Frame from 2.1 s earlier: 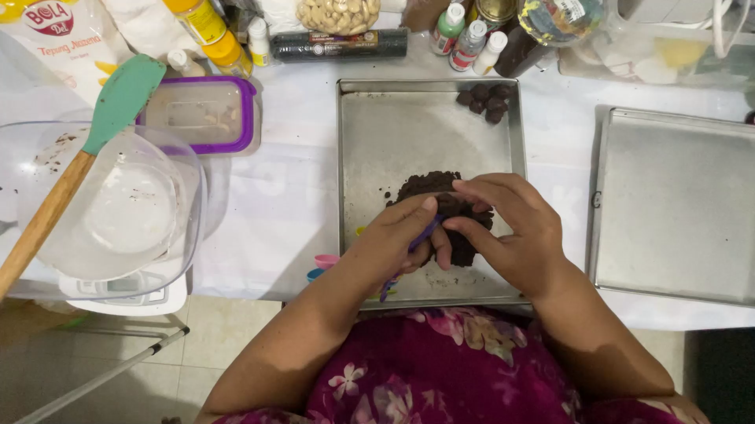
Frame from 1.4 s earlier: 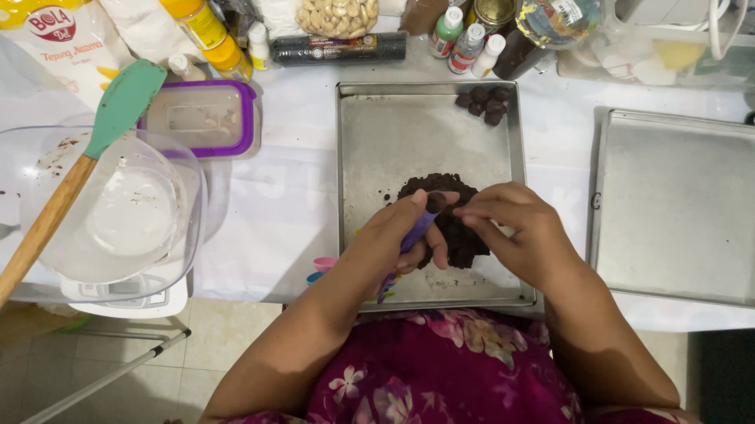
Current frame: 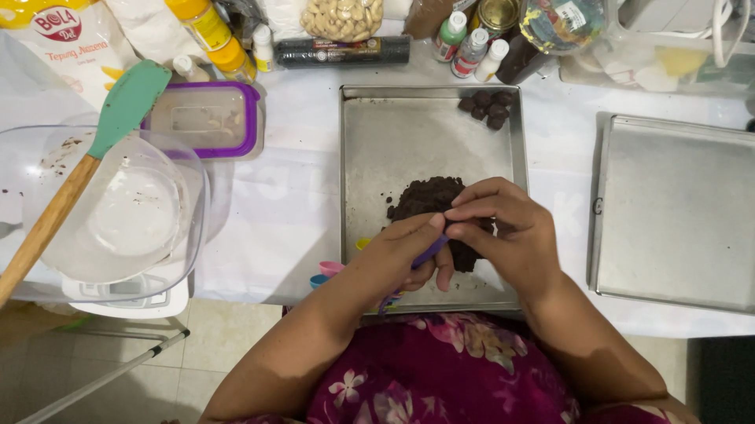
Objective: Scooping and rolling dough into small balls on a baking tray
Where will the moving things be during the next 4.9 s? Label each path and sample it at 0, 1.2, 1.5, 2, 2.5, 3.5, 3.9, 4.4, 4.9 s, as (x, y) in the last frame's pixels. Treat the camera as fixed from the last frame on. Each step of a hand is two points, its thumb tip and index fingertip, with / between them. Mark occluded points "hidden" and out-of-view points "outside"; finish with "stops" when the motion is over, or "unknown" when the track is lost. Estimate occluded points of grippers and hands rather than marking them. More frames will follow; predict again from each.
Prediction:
purple measuring spoon with attached spoon set: (429, 251) (433, 244) (437, 238) (414, 225) (416, 226) (422, 226) (426, 229) (422, 229) (418, 229)
small chocolate dough ball: hidden hidden (459, 194) (481, 160) (500, 130) stops
small chocolate dough ball: hidden hidden hidden hidden hidden hidden (485, 183) (469, 188) (451, 193)
left hand: (439, 216)/(468, 221) (427, 214)/(461, 229) (438, 204)/(473, 213) (414, 187)/(449, 194) (416, 191)/(452, 194) (422, 190)/(455, 200) (428, 194)/(450, 201) (444, 205)/(464, 208) (443, 211)/(464, 208)
right hand: (445, 227)/(452, 213) (459, 215)/(447, 202) (456, 202)/(445, 180) (495, 136)/(500, 130) (462, 188)/(446, 179) (489, 206)/(479, 194) (486, 206)/(482, 177) (449, 209)/(440, 206) (454, 212)/(448, 209)

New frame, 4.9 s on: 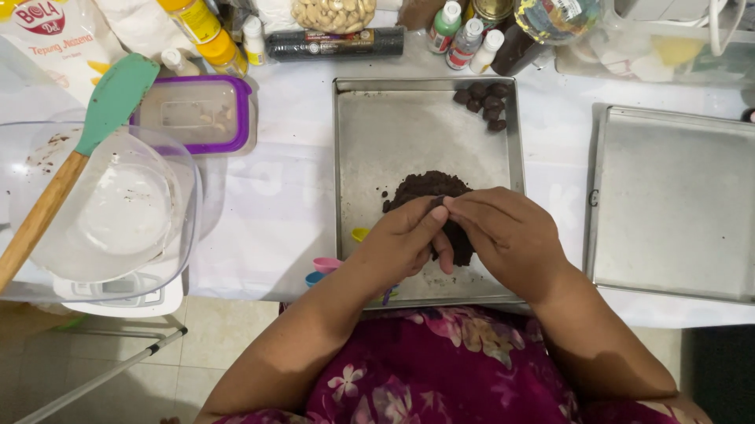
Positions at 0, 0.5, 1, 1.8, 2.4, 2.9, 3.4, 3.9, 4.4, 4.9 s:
purple measuring spoon with attached spoon set: (417, 225) (413, 225) (419, 240) (421, 238) (423, 238) (425, 235) (422, 241) (426, 236) (415, 229) (413, 223)
small chocolate dough ball: (450, 189) (430, 196) (435, 200) (441, 207) hidden hidden hidden (474, 162) (457, 132) (440, 101)
left hand: (442, 207)/(463, 204) (409, 180)/(452, 190) (420, 194)/(454, 214) (428, 197)/(461, 201) (417, 203)/(452, 225) (414, 201)/(454, 221) (419, 199)/(447, 239) (424, 194)/(460, 225) (412, 188)/(453, 209) (409, 183)/(449, 201)
right hand: (454, 208)/(447, 205) (456, 222)/(450, 219) (438, 219)/(432, 215) (460, 195)/(456, 190) (439, 213)/(439, 203) (437, 223)/(440, 200) (441, 220)/(437, 196) (460, 172)/(447, 152) (441, 103)/(445, 104) (457, 228)/(448, 210)

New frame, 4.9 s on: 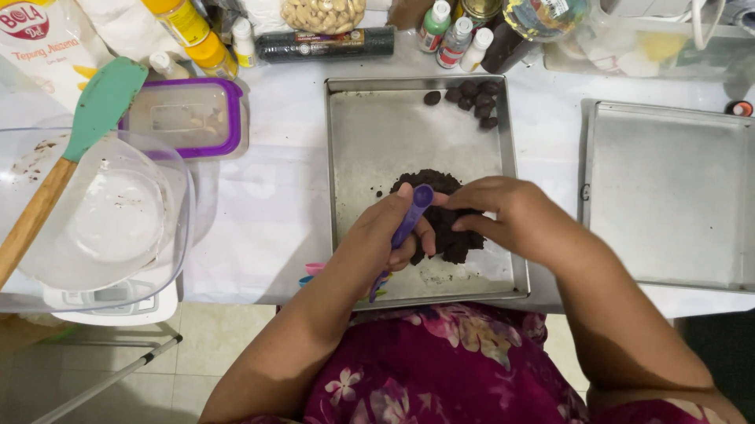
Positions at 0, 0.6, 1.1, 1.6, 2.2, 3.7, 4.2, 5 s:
purple measuring spoon with attached spoon set: (409, 220) (409, 220) (407, 219) (408, 220) (405, 220) hidden (410, 233) (414, 244)
left hand: (404, 180)/(444, 198) (405, 183)/(443, 199) (408, 181)/(437, 191) (409, 184)/(438, 193) (407, 186)/(436, 194) (436, 212)/(454, 204) (418, 194)/(443, 194) (426, 208)/(452, 212)
right hand: (453, 225)/(443, 207) (479, 193)/(464, 177) (459, 208)/(454, 187) (456, 210)/(450, 187) (460, 207)/(444, 200) (450, 210)/(446, 202) (455, 211)/(445, 203) (435, 219)/(429, 205)

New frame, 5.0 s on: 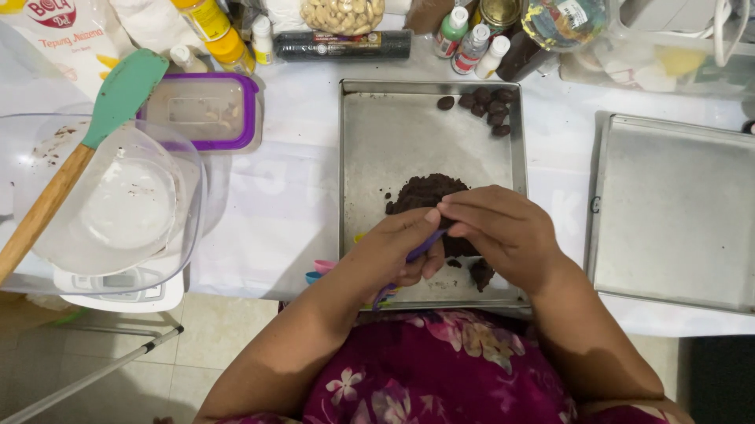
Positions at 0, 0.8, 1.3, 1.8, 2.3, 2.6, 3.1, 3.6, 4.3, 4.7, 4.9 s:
purple measuring spoon with attached spoon set: (422, 246) (423, 237) (417, 232) (384, 285) (416, 231) (425, 238) (428, 237) (425, 244) (426, 234) stops
left hand: (436, 210)/(462, 216) (435, 203)/(459, 204) (422, 197)/(450, 190) (433, 201)/(461, 193) (420, 193)/(451, 190) (436, 207)/(457, 196) (428, 202)/(459, 214) (427, 205)/(454, 229) (426, 195)/(448, 245) (431, 195)/(457, 227) (428, 201)/(449, 242)
right hand: (445, 221)/(440, 208) (466, 198)/(464, 195) (471, 206)/(458, 198) (448, 207)/(450, 203) (469, 215)/(465, 209) (455, 206)/(449, 197) (452, 212)/(453, 205) (440, 220)/(444, 210) (450, 211)/(441, 202) (448, 211)/(435, 197) (449, 207)/(435, 191)

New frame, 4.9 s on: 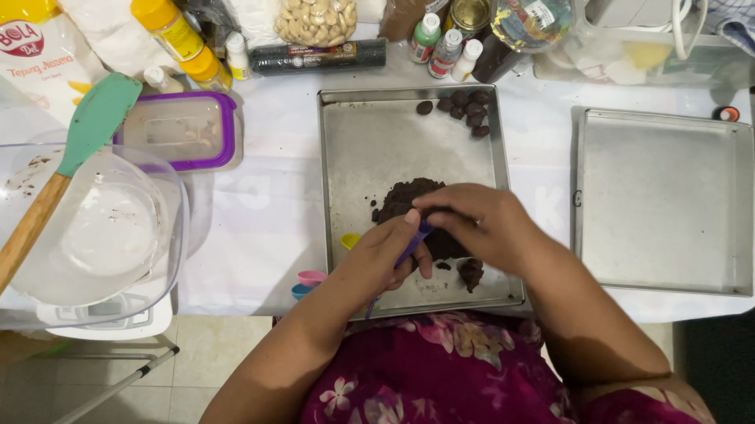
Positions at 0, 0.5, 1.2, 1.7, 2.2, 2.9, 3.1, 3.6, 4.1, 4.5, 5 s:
purple measuring spoon with attached spoon set: (412, 245) (406, 236) (399, 236) (409, 236) (408, 237) (411, 238) (412, 237) (416, 236) (417, 234) (418, 231) (413, 234)
small chocolate dough ball: (432, 213) (435, 168) (438, 120) stops
small chocolate dough ball: hidden hidden hidden hidden hidden hidden hidden (470, 198) (481, 184) (443, 214) (436, 213)
left hand: (410, 211)/(434, 249) (404, 203)/(433, 208) (399, 203)/(427, 203) (409, 202)/(434, 203) (410, 203)/(434, 207) (411, 205)/(437, 207) (413, 203)/(439, 208) (417, 202)/(441, 205) (418, 203)/(442, 205) (417, 201)/(442, 200) (424, 206)/(441, 207)
right hand: (431, 215)/(416, 201) (440, 123)/(438, 116) (483, 202)/(472, 199) (467, 217)/(459, 203) (476, 204)/(462, 199) (463, 194)/(449, 190) (467, 178)/(455, 172) (483, 219)/(471, 201) (484, 194)/(478, 176) (451, 232)/(445, 181) (431, 211)/(424, 210)

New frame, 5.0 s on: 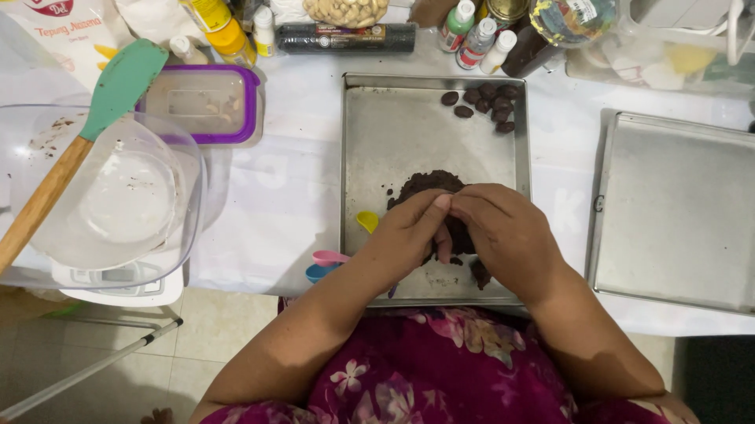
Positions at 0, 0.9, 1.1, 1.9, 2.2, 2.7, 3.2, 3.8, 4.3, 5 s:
purple measuring spoon with attached spoon set: (434, 224) (423, 229) (425, 232) (435, 230) (419, 228) (420, 236) (426, 234) stops
small chocolate dough ball: (459, 205) (446, 202) (450, 205) (453, 204) (438, 195) hidden hidden (454, 208) hidden hidden
left hand: (447, 197)/(463, 199) (423, 179)/(464, 186) (431, 182)/(461, 188) (442, 199)/(464, 204) (421, 185)/(451, 186) (422, 188)/(454, 205) (433, 197)/(460, 198) (440, 201)/(466, 198) (426, 192)/(456, 201) (430, 194)/(459, 204)
right hand: (455, 202)/(447, 201) (443, 220)/(451, 183) (447, 214)/(455, 186) (459, 204)/(456, 202) (475, 197)/(467, 200) (438, 211)/(432, 188) (451, 212)/(443, 201) (465, 199)/(468, 186) (438, 225)/(445, 191) (454, 204)/(440, 197)

